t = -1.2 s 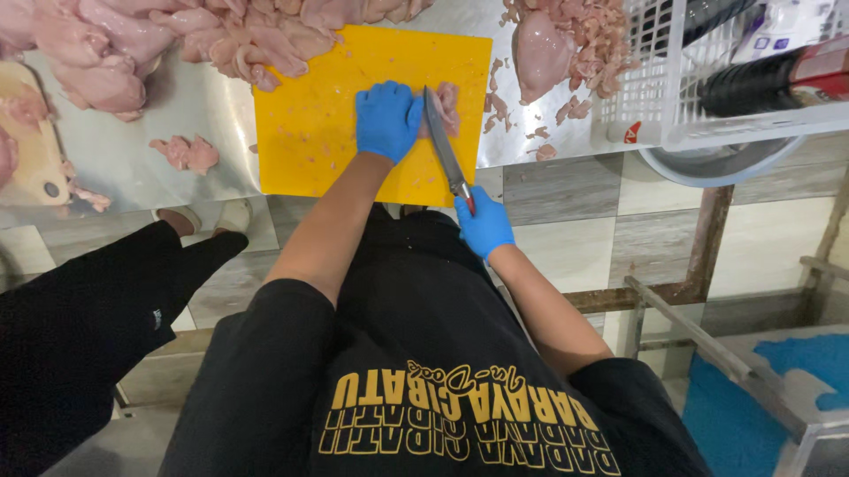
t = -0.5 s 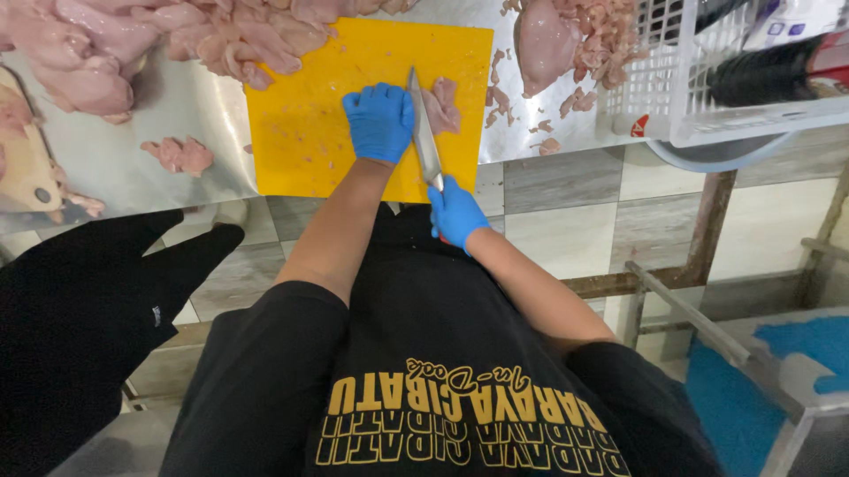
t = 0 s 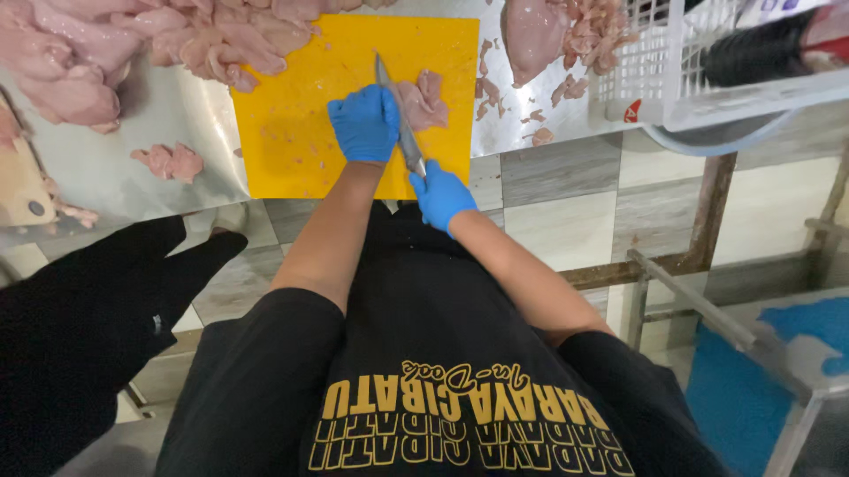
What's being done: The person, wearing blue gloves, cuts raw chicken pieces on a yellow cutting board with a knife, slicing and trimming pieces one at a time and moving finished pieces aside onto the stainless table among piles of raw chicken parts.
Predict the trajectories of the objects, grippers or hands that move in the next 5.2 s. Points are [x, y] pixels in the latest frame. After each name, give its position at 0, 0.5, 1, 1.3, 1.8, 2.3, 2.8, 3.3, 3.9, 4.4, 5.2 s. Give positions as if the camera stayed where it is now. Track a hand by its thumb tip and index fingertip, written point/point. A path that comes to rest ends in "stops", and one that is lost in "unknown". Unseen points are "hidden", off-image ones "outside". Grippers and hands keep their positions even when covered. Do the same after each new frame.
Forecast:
knife with red handle: [405, 133] [433, 189] [443, 142] [417, 125] [393, 130] [426, 166] [473, 184] [512, 159] [451, 149] [461, 108] [412, 129]
raw chicken fillet: [419, 103] [410, 105] [395, 99] [399, 101] [407, 99] [406, 104] [415, 97] [436, 87] [406, 102] [399, 108] [395, 110]
left hand: [388, 92]/[380, 102] [387, 91]/[375, 98] [354, 97]/[355, 98] [369, 103]/[357, 112] [378, 102]/[364, 95] [358, 76]/[355, 88] [427, 90]/[406, 78] [418, 86]/[404, 80] [404, 111]/[375, 77] [391, 87]/[389, 45] [373, 114]/[370, 105]
right hand: [411, 173]/[423, 172] [464, 228]/[479, 222] [459, 198]/[470, 195] [428, 192]/[439, 178] [414, 177]/[421, 161] [466, 219]/[472, 204] [506, 226]/[513, 217] [526, 212]/[535, 205] [472, 196]/[484, 188] [485, 162]/[495, 144] [447, 175]/[455, 163]

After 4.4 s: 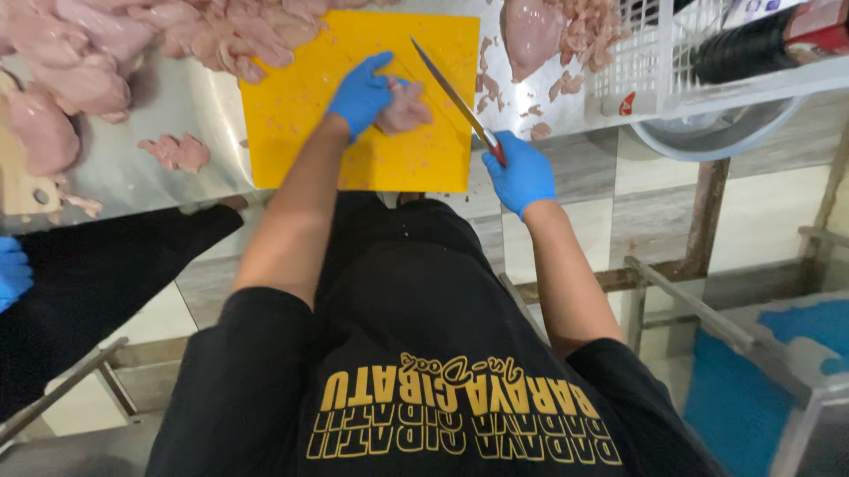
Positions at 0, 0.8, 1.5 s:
knife with red handle: [462, 106] [414, 127] [409, 132]
left hand: [394, 87]/[393, 47] [376, 112]/[374, 103] [382, 131]/[369, 115]
right hand: [485, 158]/[495, 142] [448, 172]/[456, 161] [437, 179]/[447, 170]

